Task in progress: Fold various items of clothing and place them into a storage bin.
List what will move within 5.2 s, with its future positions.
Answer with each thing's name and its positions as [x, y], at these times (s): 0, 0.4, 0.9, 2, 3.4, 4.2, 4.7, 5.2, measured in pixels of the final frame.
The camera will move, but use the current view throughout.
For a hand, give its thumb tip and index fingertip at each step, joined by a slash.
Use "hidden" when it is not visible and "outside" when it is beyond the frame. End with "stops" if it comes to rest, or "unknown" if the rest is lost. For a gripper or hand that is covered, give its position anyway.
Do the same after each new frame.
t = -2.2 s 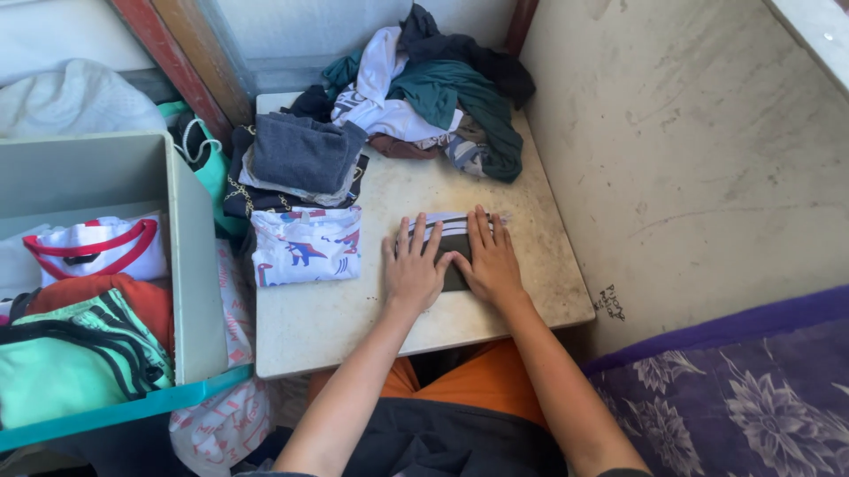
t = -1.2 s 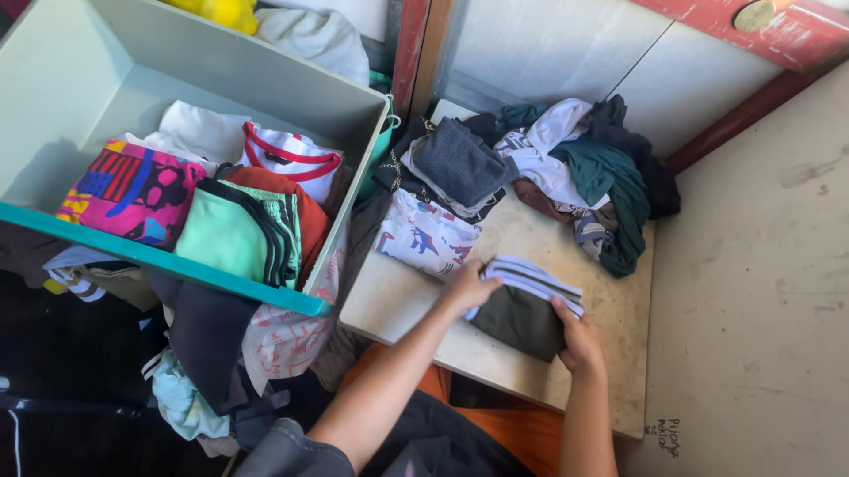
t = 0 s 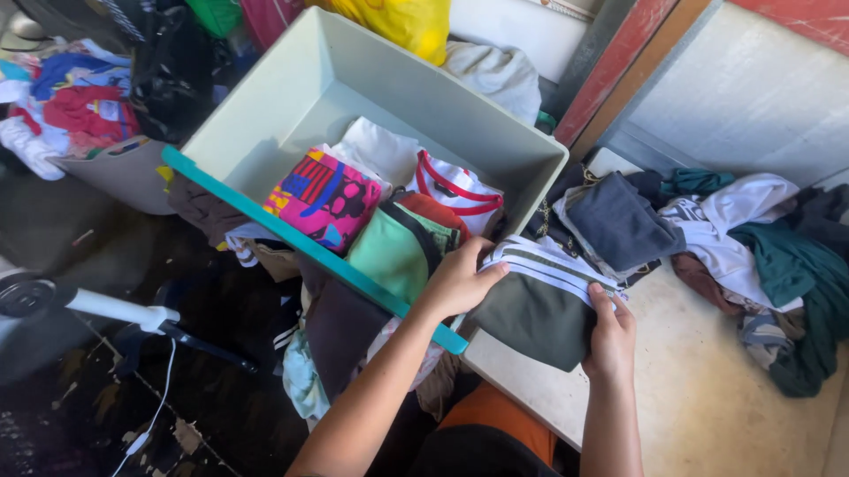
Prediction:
olive shorts with white stripes: [541, 302] [523, 286] [404, 245] [412, 250] stops
white dinosaur-print garment: [564, 249] [564, 249] [564, 249] [564, 249] [545, 279] [553, 215] [391, 164] [319, 205]
left hand: [506, 264]/[492, 246] [489, 245]/[478, 224] [361, 220]/[347, 188] [411, 238]/[411, 201] [534, 276]/[497, 251] [534, 199]/[513, 176] [369, 146]/[355, 130] [296, 185]/[277, 166]
right hand: [597, 285]/[580, 280] [580, 275]/[567, 270] [447, 249]/[467, 238] [398, 284]/[426, 219] [561, 293]/[589, 310] [574, 245]/[579, 233] [422, 185]/[426, 184] [341, 231]/[370, 197]

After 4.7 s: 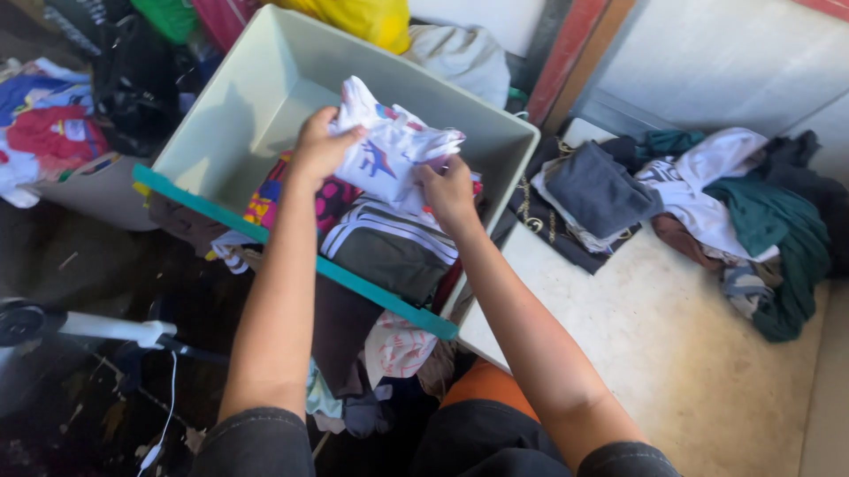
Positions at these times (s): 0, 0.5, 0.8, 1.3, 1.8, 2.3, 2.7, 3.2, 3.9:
white dinosaur-print garment: [389, 148] [323, 194] [312, 191] [325, 182] stops
black gold-chain-print garment: [557, 232] [557, 232] [557, 232] [557, 232] [557, 232] [598, 234] [649, 286] [716, 267] [716, 267]
folded gray clothes bundle: [600, 193] [600, 193] [600, 193] [600, 193] [600, 193] [598, 205] [632, 273] [626, 278] [744, 338]
left hand: [366, 132]/[352, 118] [300, 178]/[281, 161] [334, 182]/[312, 146] [329, 188]/[304, 157] [574, 162]/[562, 143] [575, 211]/[554, 182] [613, 273]/[583, 247] [624, 256]/[581, 240] [737, 308]/[698, 294]
right hand: [419, 167]/[424, 166] [345, 218]/[371, 183] [315, 234]/[330, 161] [312, 238]/[336, 167] [592, 187]/[614, 182] [587, 255]/[626, 237] [631, 327]/[671, 317] [657, 285]/[662, 302] [779, 346]/[780, 348]

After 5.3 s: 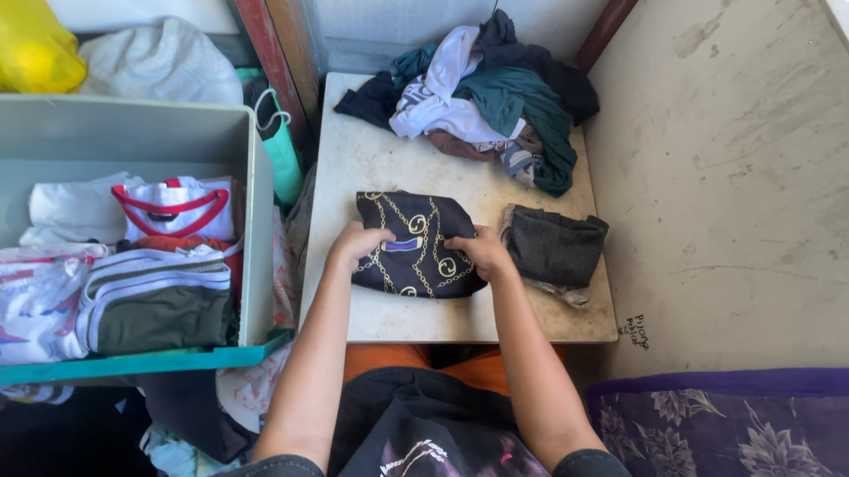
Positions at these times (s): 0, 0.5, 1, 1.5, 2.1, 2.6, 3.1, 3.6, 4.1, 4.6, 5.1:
black gold-chain-print garment: [415, 245] [293, 224] outside [47, 225] [88, 207] [44, 207] stops
folded gray clothes bundle: [553, 249] [553, 249] [553, 249] [553, 249] [553, 249] [553, 249] [523, 250] [527, 261] [512, 261] [515, 271] [529, 268]
left hand: [392, 238]/[384, 238] [279, 197]/[281, 181] outside [15, 227]/outside [56, 252]/[46, 201] [144, 200]/[82, 152] [499, 245]/[472, 207] [527, 245]/[517, 240] [504, 250]/[484, 211] [502, 246]/[501, 232] [510, 249]/[471, 247]
right hand: [447, 244]/[451, 236] [375, 211]/[368, 184] [39, 202]/[41, 161] [74, 220]/[46, 146] [112, 247]/[98, 217] [156, 234]/[151, 143] [535, 258]/[582, 227] [564, 261]/[561, 272] [548, 267]/[586, 246] [563, 262]/[570, 254] [556, 265]/[579, 280]

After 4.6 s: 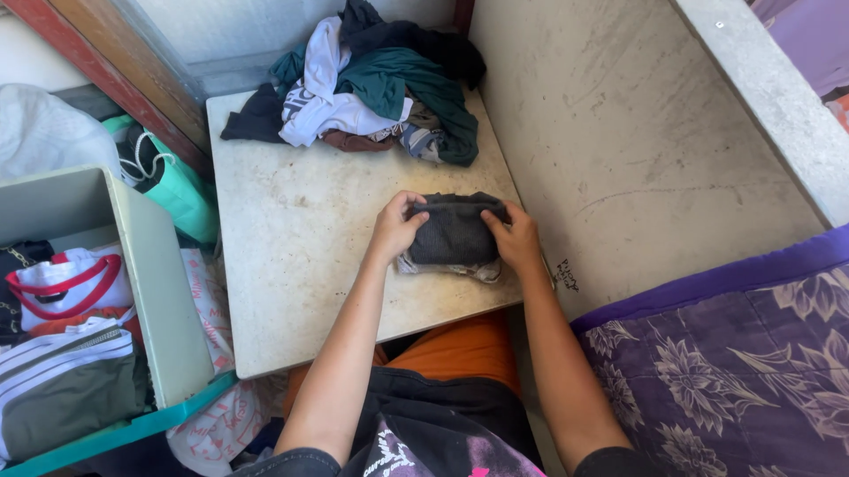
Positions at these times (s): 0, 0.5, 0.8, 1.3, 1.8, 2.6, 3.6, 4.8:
folded gray clothes bundle: [454, 233] [467, 227] [436, 242] [82, 242] [55, 268] [68, 269] stops
black camisole: [427, 42] [427, 42] [427, 42] [427, 42] [427, 42] [427, 42] [427, 42] [329, 137]
left hand: [427, 214]/[423, 201] [436, 214]/[405, 223] [397, 227]/[399, 229] outside [11, 265]/outside [55, 275]/[21, 260] [394, 119]/[380, 89] [321, 67]/[327, 51]
right hand: [481, 212]/[489, 204] [486, 217]/[513, 224] [445, 231]/[439, 228] [81, 237]/[100, 217] [54, 286]/outside [90, 305]/[66, 260] [457, 161]/[479, 107] [434, 147]/[440, 135]

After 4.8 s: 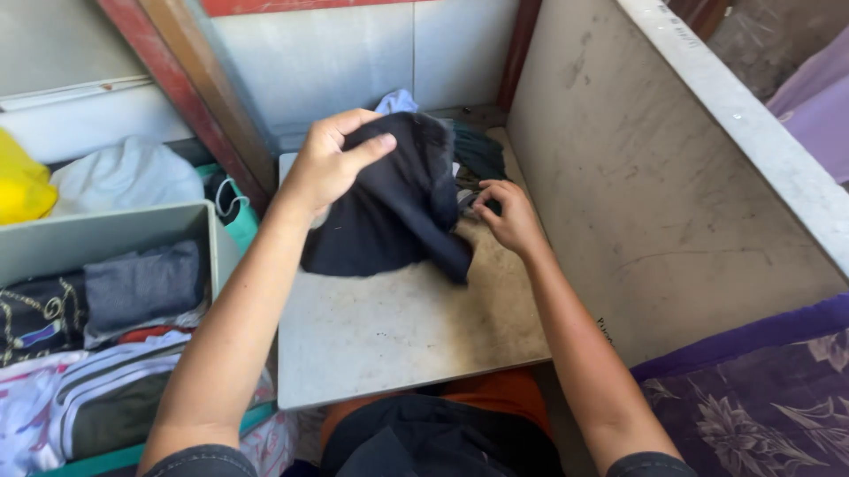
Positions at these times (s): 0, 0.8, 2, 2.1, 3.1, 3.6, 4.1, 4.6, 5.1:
black camisole: [387, 196] [392, 221] [422, 301] [422, 302] [423, 297] [425, 299] [431, 301] [425, 301] [419, 307]
left hand: [393, 142]/[398, 128] [287, 114]/[282, 104] [333, 390]/[337, 385] [336, 387]/[336, 386] [344, 359]/[340, 348] [338, 355]/[335, 345] [346, 363]/[346, 353] [345, 383]/[349, 379] [291, 319]/[313, 310]
right hand: [477, 208]/[483, 197] [489, 241]/[487, 227] [551, 373]/[537, 356] [545, 375]/[532, 356] [542, 344]/[532, 333] unknown

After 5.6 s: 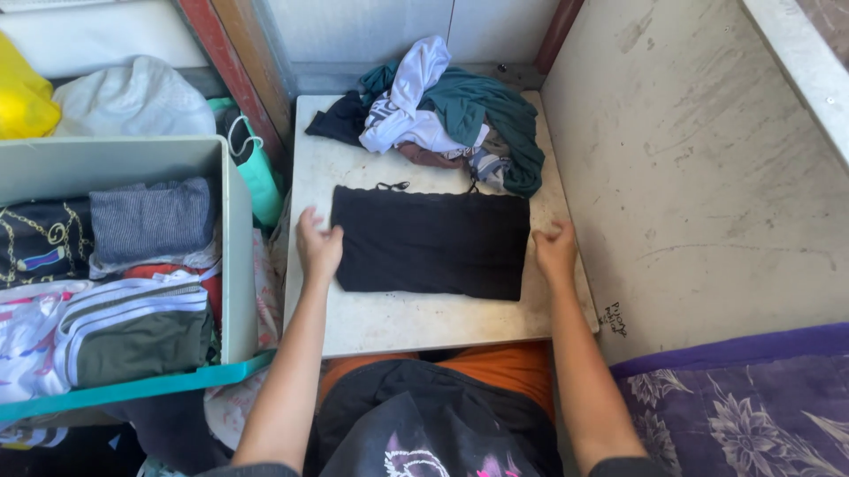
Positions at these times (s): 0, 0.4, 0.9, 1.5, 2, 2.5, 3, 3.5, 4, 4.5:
black camisole: [430, 242] [430, 238] [429, 238] [431, 249] [451, 272] [438, 226] [436, 233] stops
left hand: [337, 227]/[310, 206] [355, 262]/[342, 271] [347, 243]/[341, 240] [343, 287]/[348, 271] [328, 226]/[338, 229] [356, 189]/[337, 180] [400, 259]/[396, 231] [407, 262]/[399, 232] [351, 286]/[375, 264] [363, 265]/[376, 255]
right hand: [535, 230]/[553, 221] [507, 272]/[518, 277] [526, 252]/[536, 246] [536, 284]/[527, 265] [584, 251]/[581, 243] [524, 195]/[535, 180] [481, 268]/[499, 237] [466, 269]/[492, 233] [520, 285]/[504, 272] [508, 277]/[501, 265]

